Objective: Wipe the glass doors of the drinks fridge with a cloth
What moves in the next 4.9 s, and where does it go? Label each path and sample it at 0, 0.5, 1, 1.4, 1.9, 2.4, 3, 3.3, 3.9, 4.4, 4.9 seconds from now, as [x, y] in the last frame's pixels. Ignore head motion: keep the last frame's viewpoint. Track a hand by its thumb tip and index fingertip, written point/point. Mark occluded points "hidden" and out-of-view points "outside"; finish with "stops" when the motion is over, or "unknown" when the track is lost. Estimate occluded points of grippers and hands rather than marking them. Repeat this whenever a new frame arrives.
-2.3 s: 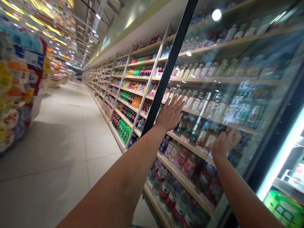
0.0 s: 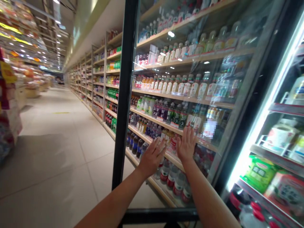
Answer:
small white cloth: [161, 142] [166, 150] [162, 154] [152, 153] [158, 148] [163, 149] [161, 143] [157, 139] [153, 138] [161, 145] [169, 144]
left hand: [161, 152]/[168, 144] [168, 159]/[174, 153] [165, 164]/[169, 159] [151, 162]/[157, 157] [154, 156]/[162, 150] [159, 154]/[168, 150] [157, 151]/[165, 145] [156, 146]/[163, 141] [157, 146]/[162, 143] [167, 152]/[171, 150] [168, 150]/[176, 146]

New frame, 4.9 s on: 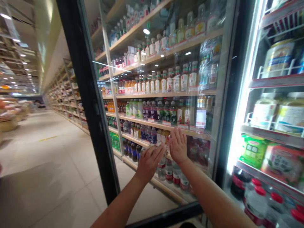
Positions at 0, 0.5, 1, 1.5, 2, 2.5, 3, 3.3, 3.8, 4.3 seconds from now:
small white cloth: [159, 148] [157, 158] [142, 165] [143, 162] [151, 160] [150, 147] [150, 148] [148, 143] [147, 144] [144, 142]
left hand: [159, 155]/[167, 148] [158, 161]/[164, 156] [139, 166]/[148, 161] [141, 162]/[148, 156] [146, 169]/[153, 161] [135, 145]/[130, 134] stops
right hand: [171, 140]/[172, 130] [174, 153]/[173, 143] [179, 163]/[175, 153] [178, 166]/[175, 154] [151, 168]/[148, 161] [155, 152]/[149, 148] [149, 160]/[147, 148] [153, 147]/[145, 141] [152, 149]/[143, 143] [150, 145]/[139, 139]

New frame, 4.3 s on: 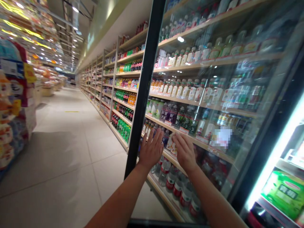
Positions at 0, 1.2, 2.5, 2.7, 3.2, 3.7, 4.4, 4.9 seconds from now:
small white cloth: [175, 142] [166, 117] [196, 133] [184, 146] [196, 145] [216, 145] [229, 150] [212, 132]
right hand: [178, 146]/[173, 138] [166, 127]/[163, 115] [197, 143]/[196, 131] [188, 151]/[182, 142] [200, 153]/[195, 143] [216, 156]/[216, 145] [230, 158]/[230, 145] [213, 140]/[215, 128]

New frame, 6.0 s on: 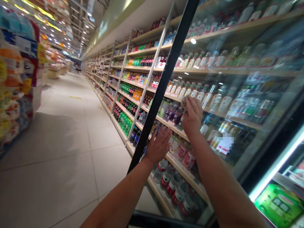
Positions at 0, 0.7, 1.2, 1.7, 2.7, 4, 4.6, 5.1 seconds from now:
small white cloth: [187, 103] [198, 135] [209, 140] [225, 140] [211, 161] [184, 157] [191, 144] [187, 150]
right hand: [191, 109]/[186, 97] [202, 141]/[200, 130] [206, 149]/[206, 139] [221, 149]/[226, 139] [213, 168]/[213, 159] [188, 165]/[180, 156] [191, 154]/[189, 143] [189, 156]/[185, 147]

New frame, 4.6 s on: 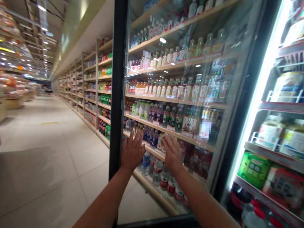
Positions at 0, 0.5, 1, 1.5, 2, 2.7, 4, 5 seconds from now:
small white cloth: [165, 141] [162, 147] [172, 144] [174, 146] [180, 137] [173, 134] [169, 114] [183, 86]
left hand: [144, 144]/[143, 133] [144, 144]/[143, 133] [144, 144]/[143, 133] [145, 144]/[144, 133] [145, 145]/[144, 133] [149, 127]/[150, 114] stops
right hand: [168, 150]/[162, 140] [167, 153]/[159, 145] [176, 151]/[169, 143] [178, 154]/[171, 147] [181, 146]/[177, 138] [174, 143]/[168, 134] [172, 123]/[164, 113] [184, 94]/[179, 83]

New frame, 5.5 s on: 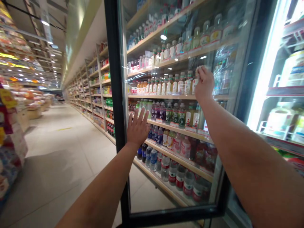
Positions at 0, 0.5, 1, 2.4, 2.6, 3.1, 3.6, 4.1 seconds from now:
small white cloth: [200, 71] [208, 88] [213, 102] [171, 69] [171, 69] [173, 74] [165, 87] [181, 89]
left hand: [149, 123]/[149, 111] [149, 124]/[149, 111] [149, 120]/[149, 109] [151, 90]/[152, 74] stops
right hand: [199, 76]/[196, 68] [208, 95]/[205, 86] [214, 107]/[211, 99] [170, 77]/[167, 64] [170, 78]/[167, 66] [172, 84]/[169, 72] [166, 97]/[161, 85] [178, 99]/[175, 87]

